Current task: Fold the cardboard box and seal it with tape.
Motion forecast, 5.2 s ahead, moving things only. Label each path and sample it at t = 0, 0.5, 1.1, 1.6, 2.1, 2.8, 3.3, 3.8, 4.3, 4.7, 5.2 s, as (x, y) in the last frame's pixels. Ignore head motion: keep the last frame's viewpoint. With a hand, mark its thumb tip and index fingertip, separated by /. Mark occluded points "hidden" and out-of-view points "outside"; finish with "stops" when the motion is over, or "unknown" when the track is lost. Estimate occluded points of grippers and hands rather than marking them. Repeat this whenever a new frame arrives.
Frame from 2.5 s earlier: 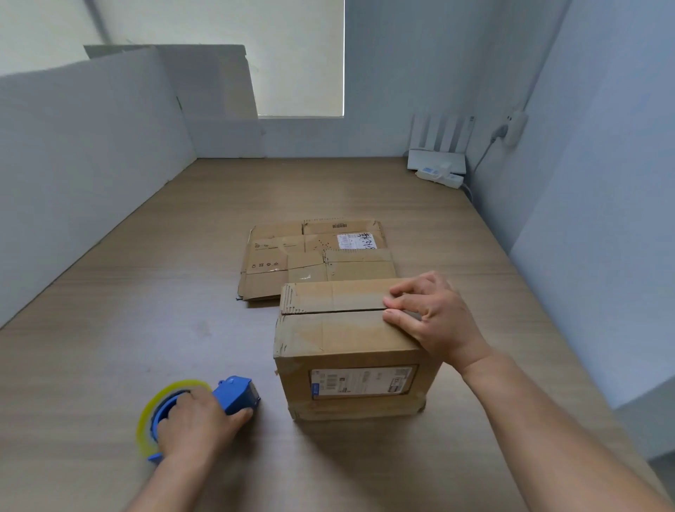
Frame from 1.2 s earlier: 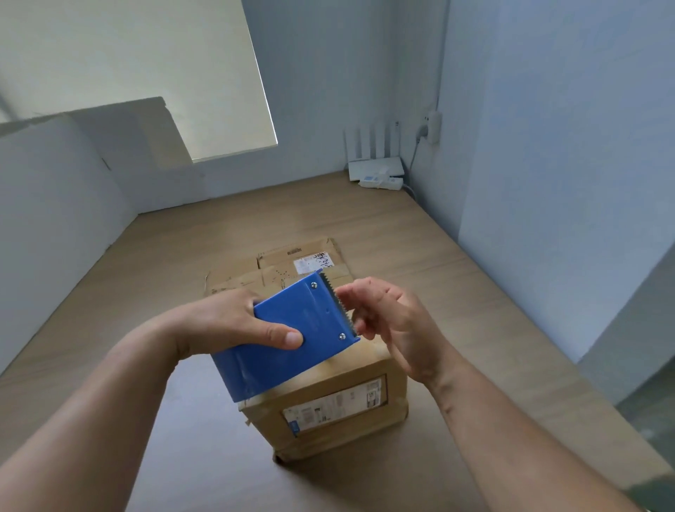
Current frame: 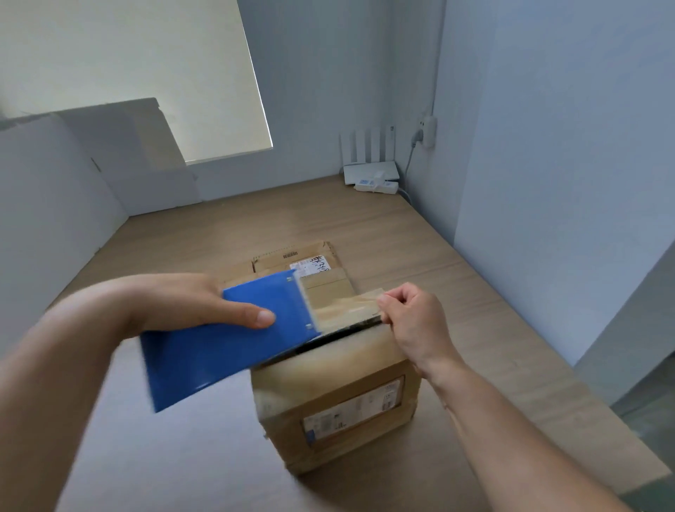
blue tape dispenser with yellowish tape roll: (227, 340) (237, 357) (268, 337) (271, 335) (240, 345) (103, 467) (212, 422) (206, 439) (198, 452) (185, 419) (192, 440)
small brown cardboard box: (335, 382) (335, 382) (335, 382) (335, 382) (327, 388) (264, 414) (334, 391) (342, 396) (339, 394) (328, 393) (329, 391)
left hand: (275, 320)/(234, 343) (295, 336)/(255, 350) (327, 323)/(284, 328) (329, 321)/(288, 329) (288, 327)/(255, 342) (125, 444)/(126, 466) (238, 396)/(222, 416) (235, 412)/(218, 439) (246, 413)/(209, 434) (212, 411)/(196, 425) (264, 366)/(227, 367)
right hand: (377, 292)/(374, 305) (394, 293)/(391, 303) (406, 309)/(408, 318) (423, 303)/(413, 330) (380, 304)/(395, 324) (327, 308)/(331, 336) (380, 323)/(395, 320) (384, 326)/(404, 329) (383, 326)/(400, 326) (371, 324)/(390, 322) (371, 326)/(391, 324)

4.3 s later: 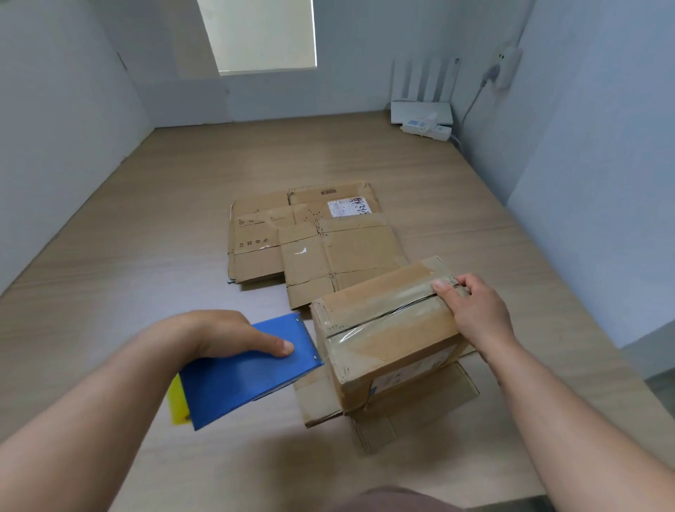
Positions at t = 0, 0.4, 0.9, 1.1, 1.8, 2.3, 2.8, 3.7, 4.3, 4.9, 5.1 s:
blue tape dispenser with yellowish tape roll: (243, 372) (222, 338) (226, 358) (226, 358) (226, 358) (226, 358) (226, 358) (226, 349) (218, 354) (221, 418) (220, 422)
small brown cardboard box: (387, 340) (374, 336) (375, 335) (378, 335) (372, 349) (386, 348) (376, 349) (337, 357) (339, 372) stops
left hand: (295, 343)/(253, 357) (250, 334)/(232, 345) (313, 299)/(269, 295) (320, 298)/(293, 300) (386, 408)/(319, 339) (394, 411)/(326, 326) (382, 393)/(339, 334) (246, 355)/(225, 363) (228, 354)/(216, 363) (217, 448)/(227, 408) (225, 436)/(226, 415)
right hand: (437, 279)/(451, 282) (425, 275)/(441, 276) (425, 277)/(442, 278) (424, 277)/(440, 279) (333, 274)/(375, 235) (376, 378)/(394, 300) (376, 396)/(364, 323) (357, 401)/(355, 334) (342, 366)/(343, 305) (294, 342)/(287, 316) (311, 339)/(312, 351)

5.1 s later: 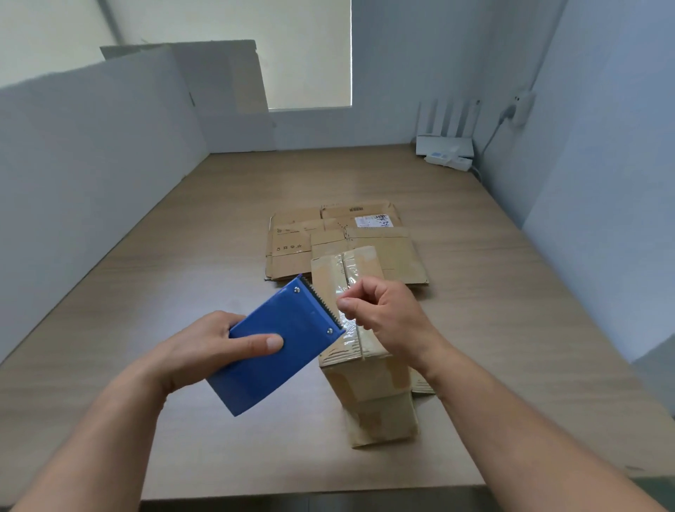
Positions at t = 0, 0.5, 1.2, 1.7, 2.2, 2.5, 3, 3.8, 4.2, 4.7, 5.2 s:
blue tape dispenser with yellowish tape roll: (272, 345) (208, 380) (278, 379) (291, 387) (238, 387) (247, 361) (250, 367) stops
small brown cardboard box: (361, 336) (361, 336) (361, 336) (372, 325) (371, 327) (364, 322) (365, 317) (376, 321) (376, 320) (374, 318) (387, 313)
left hand: (279, 344)/(272, 351) (229, 372)/(213, 381) (304, 359)/(283, 374) (315, 363)/(297, 383) (265, 367)/(246, 380) (269, 358)/(250, 372) (359, 320)/(320, 306) (355, 356)/(349, 300) (351, 354)/(347, 301) (347, 360)/(330, 322) (377, 359)/(380, 353)
right hand: (340, 301)/(340, 308) (403, 336)/(409, 351) (431, 347)/(445, 355) (423, 325)/(440, 324) (415, 322)/(436, 323) (398, 319)/(421, 322) (366, 319)/(413, 321) (406, 346)/(390, 299) (411, 344)/(387, 299) (403, 340)/(392, 296) (373, 332)/(409, 286)

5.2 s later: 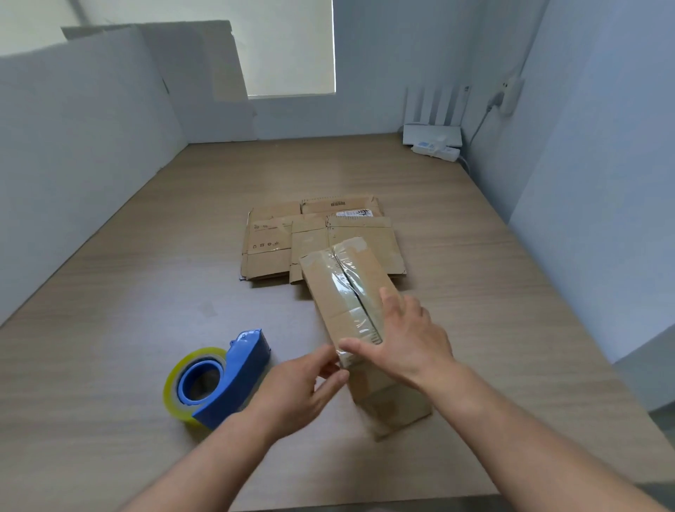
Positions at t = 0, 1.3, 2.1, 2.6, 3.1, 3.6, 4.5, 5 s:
blue tape dispenser with yellowish tape roll: (217, 380) (217, 380) (217, 374) (255, 336) (310, 336) (321, 335) (268, 364) (265, 371)
small brown cardboard box: (356, 322) (360, 342) (355, 327) (357, 323) (363, 328) (363, 328) (363, 328) (347, 327)
left hand: (346, 371)/(349, 365) (346, 329)/(325, 316) (255, 369)/(223, 380) (275, 340)/(263, 337) (309, 354)/(311, 335) (328, 332)/(314, 331) (308, 333)/(267, 359) (303, 337)/(265, 364)
right hand: (341, 343)/(384, 290) (365, 321)/(384, 300) (368, 293)/(388, 266) (380, 278)/(387, 260) (362, 291)/(350, 299) (387, 290)/(391, 299) (403, 333)/(407, 347) (386, 320)/(390, 330)

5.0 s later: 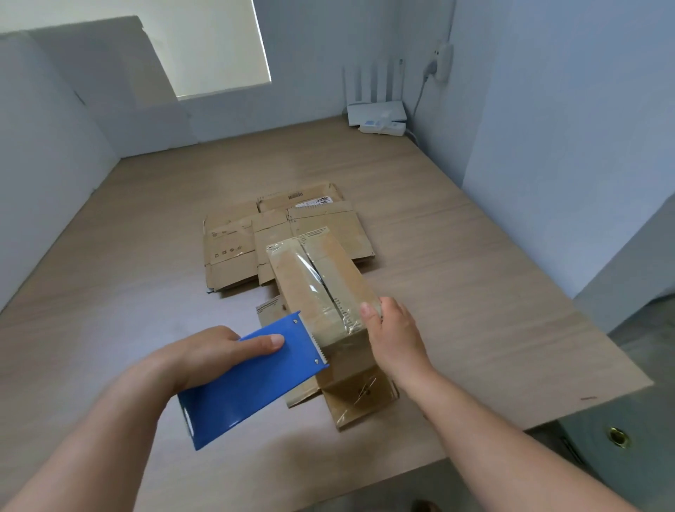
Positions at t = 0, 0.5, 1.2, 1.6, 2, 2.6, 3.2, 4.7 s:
blue tape dispenser with yellowish tape roll: (250, 380) (218, 401) (202, 385) (202, 392) stops
small brown cardboard box: (327, 317) (316, 319) (316, 324) (315, 325) (318, 325) (319, 330) (316, 325) (315, 321)
left hand: (284, 337)/(250, 372) (259, 348)/(233, 387) (229, 376)/(211, 380) (313, 311)/(279, 297) (283, 323)/(265, 303) (310, 357)/(284, 299) (292, 350)/(270, 304) (295, 315)/(284, 284)
right hand: (365, 302)/(371, 310) (362, 301)/(368, 309) (364, 301)/(373, 313) (341, 305)/(367, 313) (361, 302)/(372, 326) (348, 344)/(332, 294) (354, 338)/(332, 298) (335, 276)/(350, 271)

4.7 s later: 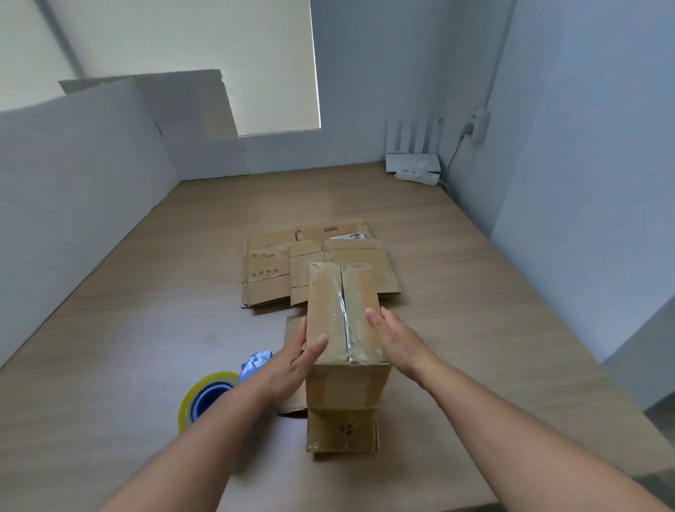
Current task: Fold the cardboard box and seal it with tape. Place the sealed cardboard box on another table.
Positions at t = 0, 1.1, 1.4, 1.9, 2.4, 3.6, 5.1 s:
small brown cardboard box: (346, 345) (343, 324) (339, 314) (331, 333) (332, 334) hidden hidden
left hand: (328, 338)/(317, 309) (270, 286)/(304, 307) (264, 295)/(306, 315) (289, 338)/(293, 325) (302, 342)/(304, 330) unknown
right hand: (366, 308)/(377, 305) (414, 282)/(385, 319) (401, 277)/(380, 320) (358, 331)/(368, 342) (378, 310)/(398, 336) outside unknown

